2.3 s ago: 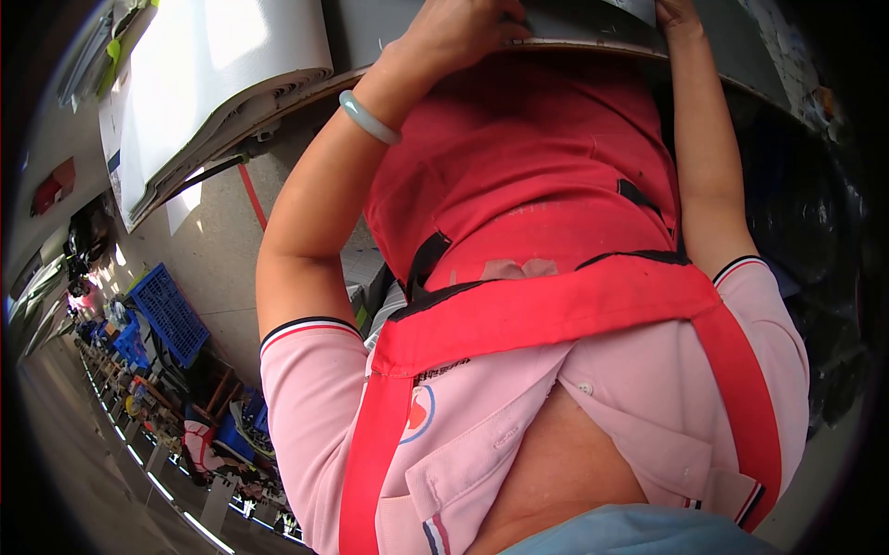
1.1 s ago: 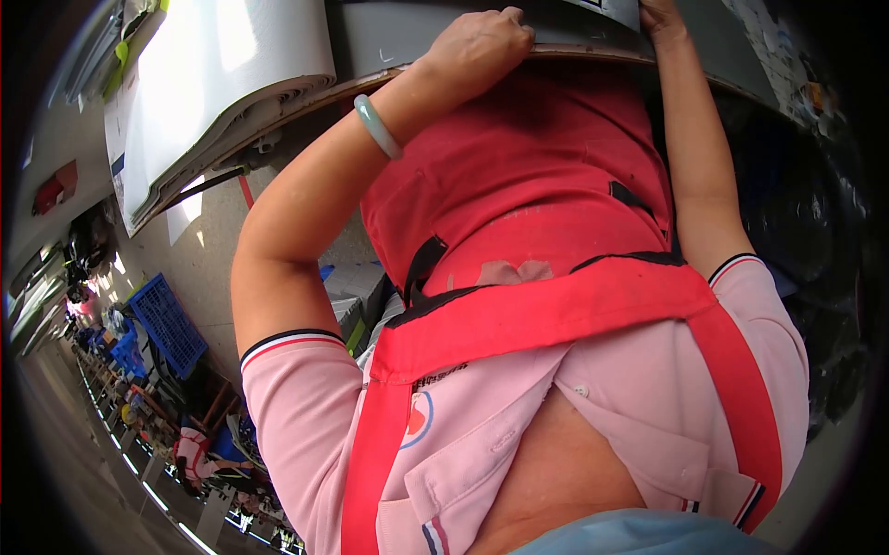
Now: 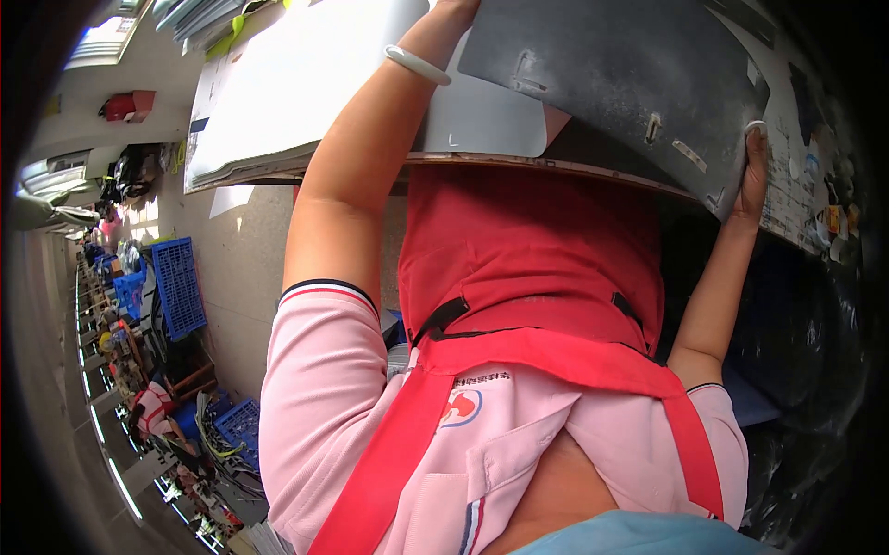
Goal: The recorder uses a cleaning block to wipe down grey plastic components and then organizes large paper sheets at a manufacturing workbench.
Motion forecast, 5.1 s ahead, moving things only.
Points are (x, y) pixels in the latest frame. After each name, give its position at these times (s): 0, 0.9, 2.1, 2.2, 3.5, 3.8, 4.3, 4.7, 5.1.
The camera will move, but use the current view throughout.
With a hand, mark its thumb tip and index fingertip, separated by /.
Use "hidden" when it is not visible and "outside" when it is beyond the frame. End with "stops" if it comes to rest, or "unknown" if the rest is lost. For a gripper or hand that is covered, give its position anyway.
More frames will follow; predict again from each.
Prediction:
dark grey slotted template: (618, 69) (561, 107) (570, 129) (569, 130) (555, 116) (568, 122) (543, 98) stops
round white chalk: (756, 128) (670, 81) hidden hidden (669, 97) (682, 97) (637, 162) (651, 160) (659, 112)
long grey sheet with white back: (465, 111) (330, 96) stops
left hand: outside (261, 89)/(240, 85) (485, 151)/(486, 139) (484, 151)/(485, 141) (573, 127)/(571, 125) (585, 111)/(582, 109) (580, 113)/(589, 95) stops
right hand: (756, 139)/(744, 119) (671, 83)/(668, 84) (659, 94)/(663, 101) (658, 94)/(663, 102) (657, 94)/(661, 96) (674, 104)/(674, 101) (639, 165)/(638, 157) (647, 159)/(650, 152) (650, 113)/(650, 110)

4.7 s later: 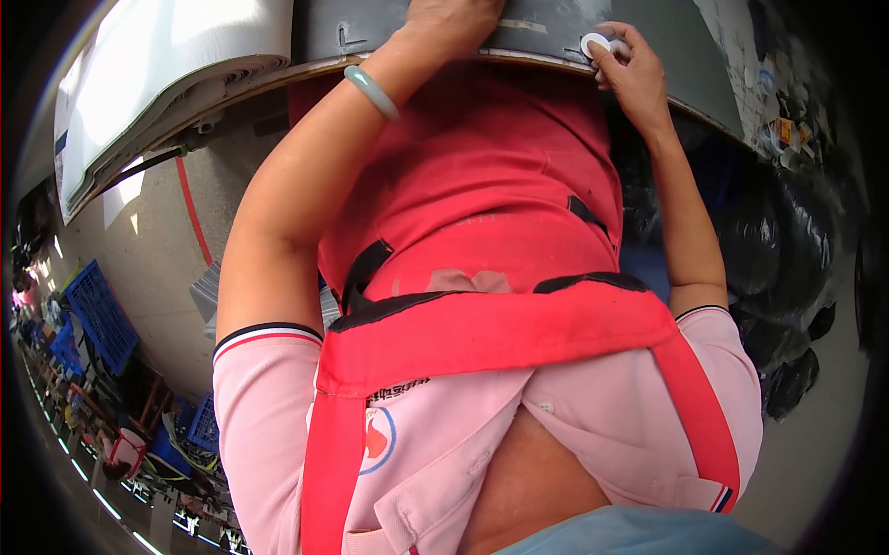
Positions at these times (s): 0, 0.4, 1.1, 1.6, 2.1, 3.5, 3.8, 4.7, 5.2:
dark grey slotted template: (465, 17) (465, 17) (465, 17) (465, 17) (465, 17) (465, 17) (465, 17) (465, 17) outside
round white chalk: (594, 44) outside outside outside outside (377, 19) (365, 26) outside outside
left hand: outside outside (506, 3)/outside (508, 1)/outside (519, 8)/outside (530, 11)/outside (528, 10)/outside outside (521, 40)/(538, 6)
right hand: (590, 44)/(592, 36) outside outside outside outside (363, 16)/(375, 13) (360, 29)/(369, 21) outside outside

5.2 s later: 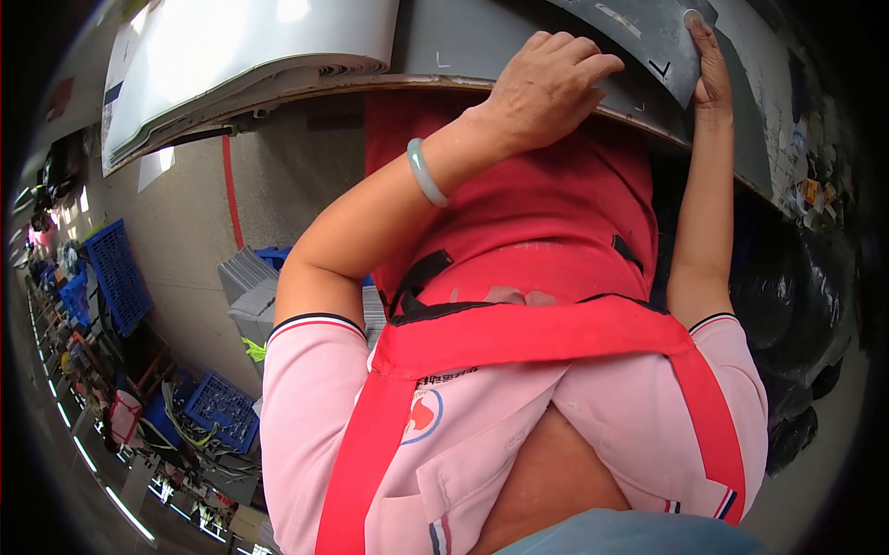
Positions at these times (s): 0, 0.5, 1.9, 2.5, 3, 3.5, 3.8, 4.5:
dark grey slotted template: (639, 28) (626, 43) (610, 23) (662, 45) outside (539, 28) (546, 47) (556, 59)
round white chalk: (692, 17) hidden hidden (735, 100) (736, 81) (657, 20) (654, 20) hidden
long grey sheet with white back: (486, 42) (563, 69) (526, 63) (478, 56) outside (238, 47) (249, 34) (249, 34)
left hand: (584, 88)/(603, 59) (536, 81)/(538, 68) (625, 101)/(637, 99) (717, 73)/(729, 49) unknown
right hand: (683, 23)/(675, 17) (673, 17)/(661, 5) (717, 32)/(703, 18) (738, 107)/(730, 94) (733, 79)/(708, 51) (672, 31)/(657, 23) (658, 25)/(656, 27) (644, 17)/(646, 26)

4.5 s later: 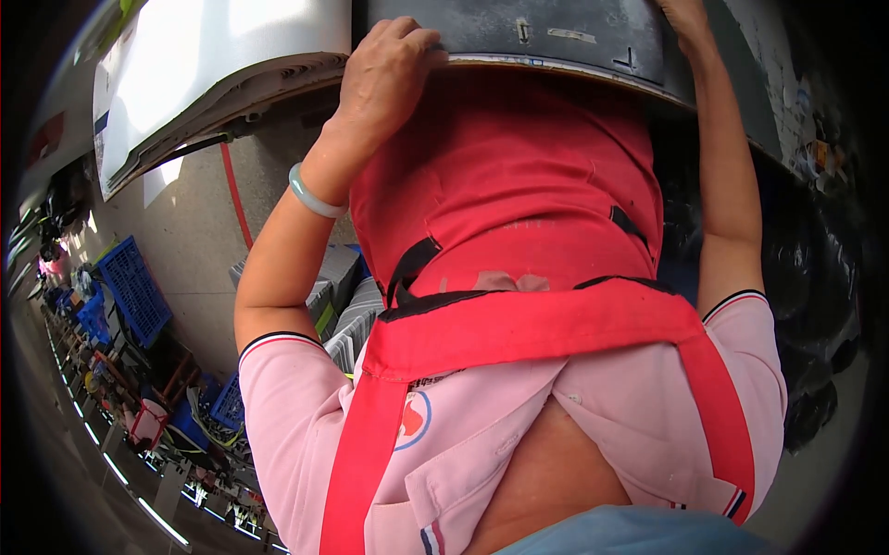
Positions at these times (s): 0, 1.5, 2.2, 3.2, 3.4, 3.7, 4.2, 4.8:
dark grey slotted template: (535, 22) (544, 21) outside stops
round white chalk: hidden outside (633, 56) (646, 13) outside outside outside outside
left hand: (441, 53)/(434, 37) (531, 28)/(523, 25) (567, 10)/outside (559, 13)/outside (557, 20)/outside (561, 19)/outside (561, 18)/outside (573, 23)/(577, 1)
right hand: outside outside (634, 61)/(629, 53) (642, 17)/(641, 13) outside outside outside outside

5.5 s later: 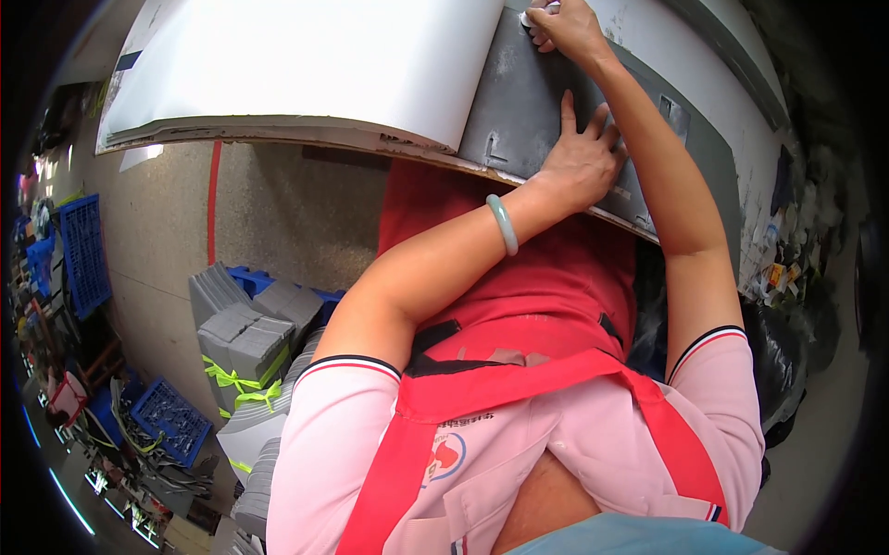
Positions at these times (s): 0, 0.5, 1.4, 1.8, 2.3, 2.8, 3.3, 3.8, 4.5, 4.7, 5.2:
dark grey slotted template: (572, 118) (572, 118) (572, 118) (572, 118) (595, 142) (770, 213) (793, 189) (783, 211) (796, 229) (791, 237) (799, 276)
round white chalk: (528, 18) (517, 116) (637, 134) (678, 146) (679, 143) (775, 211) (766, 245) (769, 247) (739, 223) (739, 223) hidden
left hand: (613, 167)/(625, 147) (622, 164)/(629, 139) (619, 157)/(627, 131) (619, 160)/(620, 139) (606, 152)/(619, 135) (605, 197)/(621, 185) (632, 212)/(645, 204) (630, 215)/(648, 207) (623, 214)/(648, 206) stops
right hand: (539, 9)/(538, 14) (510, 106)/(517, 107) (509, 140)/(515, 127) (674, 144)/(672, 146) (685, 153)/(676, 147) (772, 217)/(766, 198) (770, 252)/(766, 236) (774, 251)/(768, 246) (789, 255)/(783, 259) (775, 247)/(776, 261) (751, 239)/(754, 236)

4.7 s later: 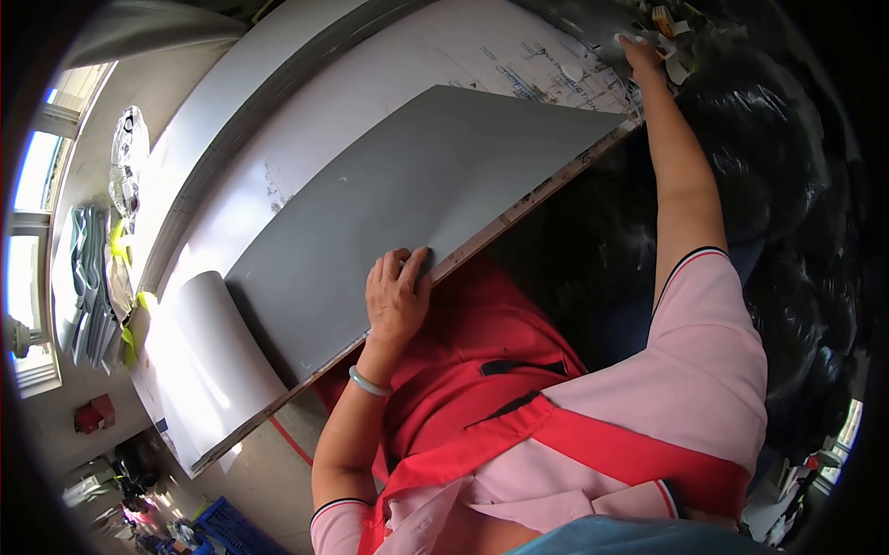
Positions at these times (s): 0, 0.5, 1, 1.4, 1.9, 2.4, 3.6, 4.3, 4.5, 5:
dark grey slotted template: (583, 17) (600, 42) stops
small white cloth: hidden (658, 82) (656, 80) (643, 74) (660, 60) (396, 202) (319, 182) (286, 273) (284, 327) (326, 333)
left hand: (421, 276)/(422, 249) (423, 277)/(425, 249) (425, 275)/(424, 247) (425, 272)/(424, 246) (428, 271)/(426, 247) (430, 269)/(426, 246) (436, 265)/(434, 250) (438, 262)/(432, 248) (440, 261)/(437, 252) (451, 253)/(450, 232)
right hand: (615, 33)/(637, 36) (587, 69)/(588, 62) (653, 83)/(654, 70) (649, 82)/(652, 71) (659, 62)/(666, 60) (409, 197)/(395, 182) (333, 177)/(325, 157) (302, 270)/(289, 256) (306, 321)/(289, 325) (350, 316)/(334, 319)

